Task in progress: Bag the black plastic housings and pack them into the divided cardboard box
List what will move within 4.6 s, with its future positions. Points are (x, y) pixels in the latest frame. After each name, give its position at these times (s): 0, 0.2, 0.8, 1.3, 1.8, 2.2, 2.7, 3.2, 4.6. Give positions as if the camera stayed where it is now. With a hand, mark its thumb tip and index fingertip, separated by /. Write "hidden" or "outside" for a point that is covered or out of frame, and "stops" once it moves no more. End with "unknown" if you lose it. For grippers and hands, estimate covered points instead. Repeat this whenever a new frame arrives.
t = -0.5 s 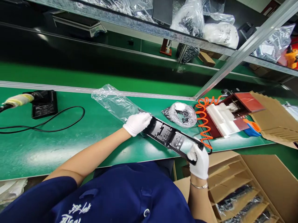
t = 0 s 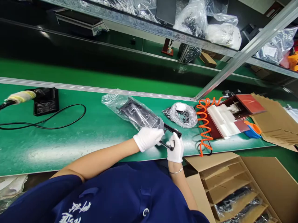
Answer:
black plastic housing: (148, 121) (146, 117) (136, 114) (139, 116) (142, 119) (141, 119) (140, 119) (139, 127) (121, 121)
clear plastic bag: (133, 111) (133, 108) (133, 111) (142, 123) (143, 125) (143, 124) (141, 125) (140, 130) (119, 121)
left hand: (161, 134)/(158, 135) (160, 128)/(157, 129) (161, 130)/(158, 132) (158, 154)/(157, 157) (125, 111)/(126, 111) (134, 125)/(138, 124) (123, 121)/(121, 117) (125, 112)/(124, 107) (113, 100)/(126, 105)
right hand: (173, 133)/(174, 132) (168, 132)/(169, 131) (158, 127)/(156, 123) (170, 136)/(175, 144) (180, 138)/(180, 145) (180, 138)/(180, 145) (163, 126)/(163, 125) (159, 140)/(157, 137) (159, 148)/(158, 143)

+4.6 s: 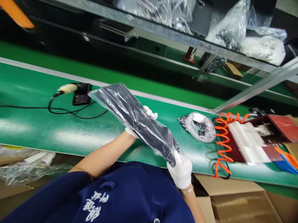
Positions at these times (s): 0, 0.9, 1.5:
black plastic housing: (139, 123) (209, 133) outside
clear plastic bag: (136, 121) (211, 129) outside
left hand: (138, 103)/(147, 109) (201, 170)/(203, 159) (177, 161)/(172, 153)
right hand: (170, 157)/(170, 151) (200, 176)/(203, 163) outside

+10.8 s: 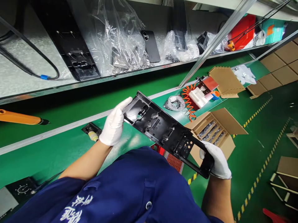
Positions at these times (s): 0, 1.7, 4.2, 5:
black plastic housing: (168, 133) (164, 135) (182, 110) (172, 109)
left hand: (118, 108)/(130, 100) (112, 104)/(127, 99) (169, 93)/(175, 88) (154, 88)/(163, 82)
right hand: (205, 144)/(196, 144) (222, 158)/(209, 152) unknown

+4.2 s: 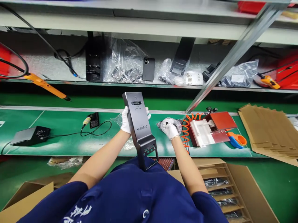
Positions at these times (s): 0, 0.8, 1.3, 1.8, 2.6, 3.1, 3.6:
black plastic housing: (141, 129) (129, 122) (125, 120) (121, 120) (112, 121) (110, 117) hidden
small black plastic insert: hidden (132, 98) (112, 90) (112, 92) (100, 93) hidden hidden
left hand: (126, 104)/(142, 104) (112, 95)/(128, 94) (109, 94)/(118, 93) (108, 97)/(114, 95) (100, 98)/(110, 97) (88, 93)/(110, 92) (156, 145)/(160, 139)

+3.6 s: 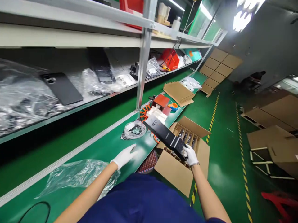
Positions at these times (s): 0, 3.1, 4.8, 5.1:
black plastic housing: hidden (166, 117) hidden (178, 123)

